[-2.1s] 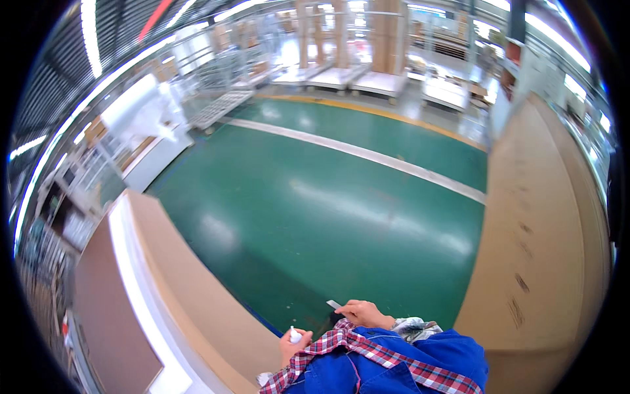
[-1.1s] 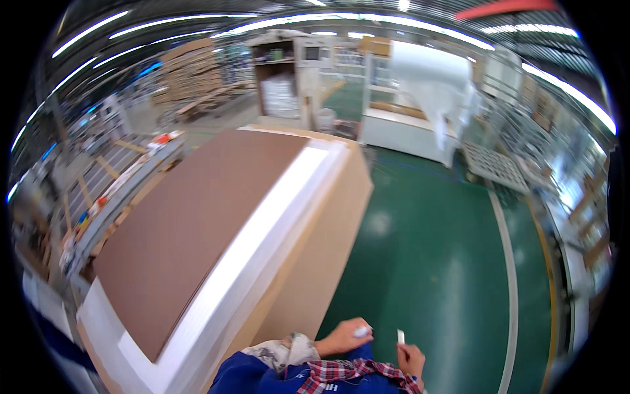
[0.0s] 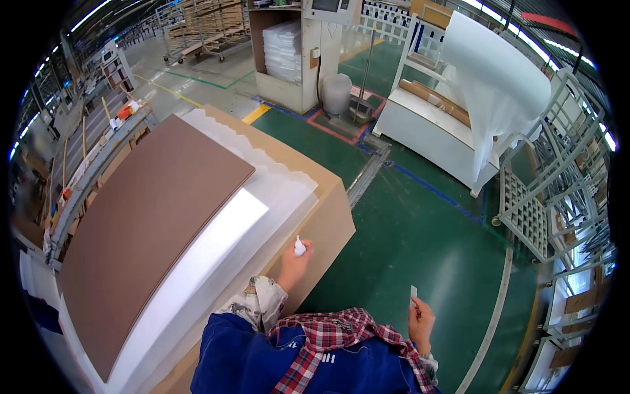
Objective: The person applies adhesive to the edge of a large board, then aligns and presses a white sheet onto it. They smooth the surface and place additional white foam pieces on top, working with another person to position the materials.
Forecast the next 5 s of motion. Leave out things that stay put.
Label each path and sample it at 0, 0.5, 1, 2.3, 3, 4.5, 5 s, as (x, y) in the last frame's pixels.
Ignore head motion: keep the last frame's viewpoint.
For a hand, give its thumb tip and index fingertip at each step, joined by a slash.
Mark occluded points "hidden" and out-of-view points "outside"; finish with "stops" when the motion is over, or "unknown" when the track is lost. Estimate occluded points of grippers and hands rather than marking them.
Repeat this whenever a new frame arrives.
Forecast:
small white glue bottle: (299, 247) (298, 207) (285, 190) (274, 172) (279, 169) stops
flat metal scraper blade: (413, 295) (420, 185) (345, 149) (252, 183) stops
left hand: (309, 251)/(306, 249) (307, 207)/(302, 204) (292, 186)/(288, 185) (273, 166)/(270, 171) (276, 163)/(274, 169) stops
right hand: (411, 307)/(412, 300) (422, 194)/(421, 185) (354, 151)/(346, 144) (255, 180)/(252, 184) stops

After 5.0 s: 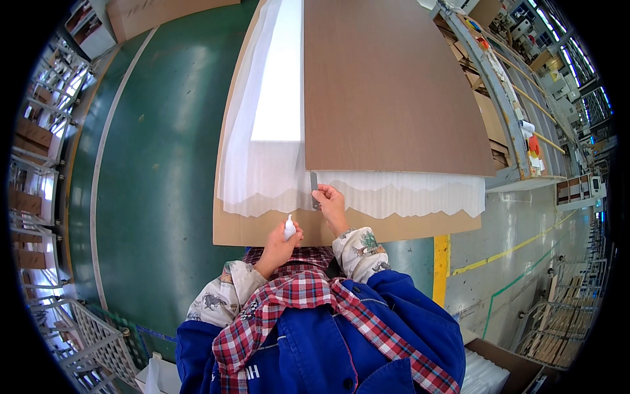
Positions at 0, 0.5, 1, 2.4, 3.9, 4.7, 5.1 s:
small white glue bottle: (289, 229) (288, 228) (291, 228) (296, 197) (301, 181) stops
left hand: (299, 234)/(297, 226) (298, 234)/(296, 226) (300, 234)/(298, 226) (298, 206)/(293, 199) (295, 192)/(293, 185) stops

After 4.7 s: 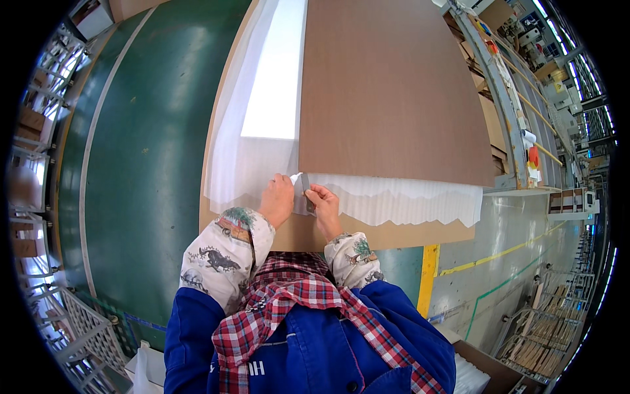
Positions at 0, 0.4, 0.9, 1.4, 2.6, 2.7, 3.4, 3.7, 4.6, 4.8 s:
small white glue bottle: (294, 179) (295, 178) (297, 181) (297, 179) (298, 181) (298, 181) (296, 179) (293, 179) (276, 205) (275, 206)
left hand: (284, 194)/(283, 186) (286, 195)/(284, 186) (287, 195)/(286, 188) (288, 195)/(286, 187) (289, 197)/(286, 190) (289, 198)/(286, 190) (288, 194)/(286, 188) (285, 195)/(283, 187) (270, 219)/(267, 214) (268, 221)/(266, 217)
right hand: (308, 192)/(308, 187) (308, 192)/(307, 187) (308, 192)/(307, 187) (309, 191)/(308, 186) (311, 193)/(308, 190) (311, 194)/(308, 192) (313, 196)/(311, 193) (312, 197)/(309, 194) (311, 179)/(311, 177) (311, 179)/(313, 177)

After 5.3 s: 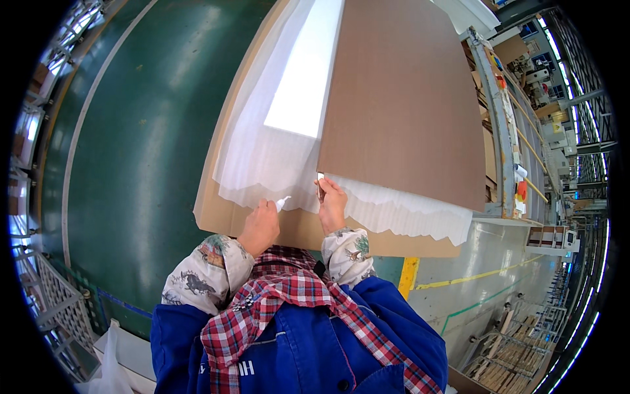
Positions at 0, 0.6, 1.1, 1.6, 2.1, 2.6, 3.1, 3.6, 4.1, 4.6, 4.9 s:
small white glue bottle: (281, 204) (281, 205) (288, 206) (305, 228) (330, 241) (425, 279) (459, 262) (481, 220) (489, 209) (486, 186) (494, 151)
flat metal scraper blade: (320, 184) (318, 186) (316, 185) (338, 216) (361, 285) (429, 309) (461, 298) (485, 251) (499, 207) (504, 178) (503, 159)
left hand: (271, 218)/(270, 212) (273, 219)/(271, 213) (281, 218)/(282, 205) (306, 233)/(309, 220) (330, 249)/(332, 237) (424, 286)/(424, 278) (459, 268)/(456, 266) (483, 224)/(480, 224) (492, 212)/(489, 212) (488, 188)/(485, 188) (497, 154)/(493, 153)
right hand: (322, 179)/(322, 178) (320, 181)/(321, 179) (318, 184)/(318, 181) (340, 223)/(340, 218) (358, 288)/(353, 287) (425, 313)/(424, 315) (458, 301)/(456, 302) (486, 254)/(484, 254) (503, 208)/(502, 209) (509, 180)/(507, 180) (509, 160)/(507, 158)

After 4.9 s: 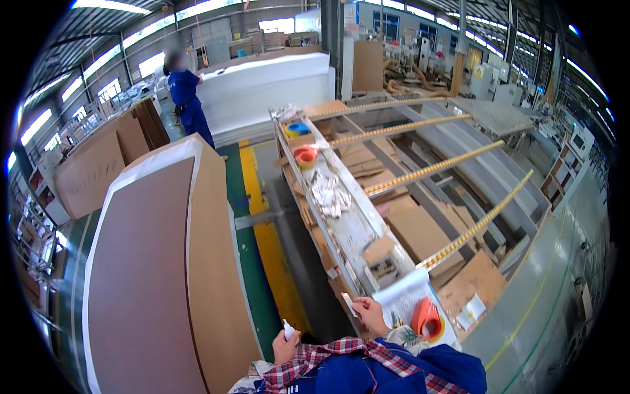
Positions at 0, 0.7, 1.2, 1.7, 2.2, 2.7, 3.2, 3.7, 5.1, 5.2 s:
small white glue bottle: (288, 331) (262, 240) (265, 181) (290, 142) hidden hidden hidden hidden hidden hidden
flat metal scraper blade: (349, 303) (342, 202) (306, 169) (306, 169) hidden hidden hidden hidden hidden hidden
left hand: (297, 331)/(294, 332) (267, 239)/(263, 240) (270, 193)/(259, 189) (253, 272)/(256, 279) (260, 281)/(263, 287) (206, 200)/(202, 198) (180, 231)/(171, 231) (165, 283)/(160, 284) outside outside
right hand: (354, 302)/(354, 298) (337, 203)/(339, 199) (268, 184)/(267, 184) (292, 145)/(295, 145) (286, 143)/(288, 144) (213, 177)/(208, 185) (185, 222)/(181, 230) (170, 278)/(170, 283) outside outside

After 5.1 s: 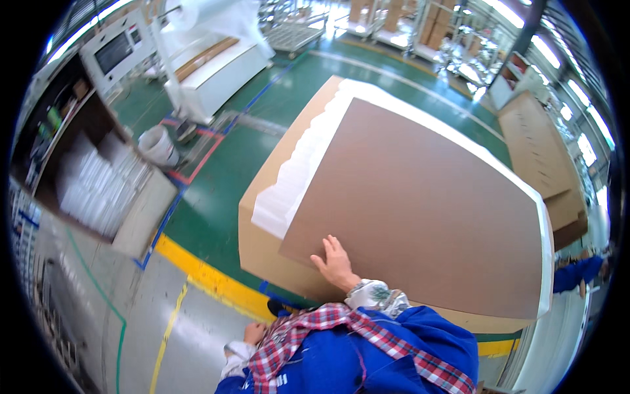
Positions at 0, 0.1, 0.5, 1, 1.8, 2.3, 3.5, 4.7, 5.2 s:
large brown board: (418, 207) (418, 207) (418, 207) (418, 207) (418, 207) (415, 252) (420, 251) (437, 265) (435, 261)
left hand: (265, 324)/(263, 328) (247, 317)/(246, 324) (230, 301)/(229, 308) (211, 239)/(208, 243) (354, 152)/(359, 140) (362, 129)/(363, 114) (355, 101)/(359, 111) (378, 127)/(382, 122) (381, 128)/(383, 121)
right hand: (314, 258)/(326, 240) (308, 239)/(326, 222) (304, 233)/(326, 219) (307, 239)/(324, 225) (327, 231)/(347, 243) (320, 233)/(337, 248) (320, 201)/(319, 229) (321, 188)/(319, 217) (338, 202)/(334, 217)

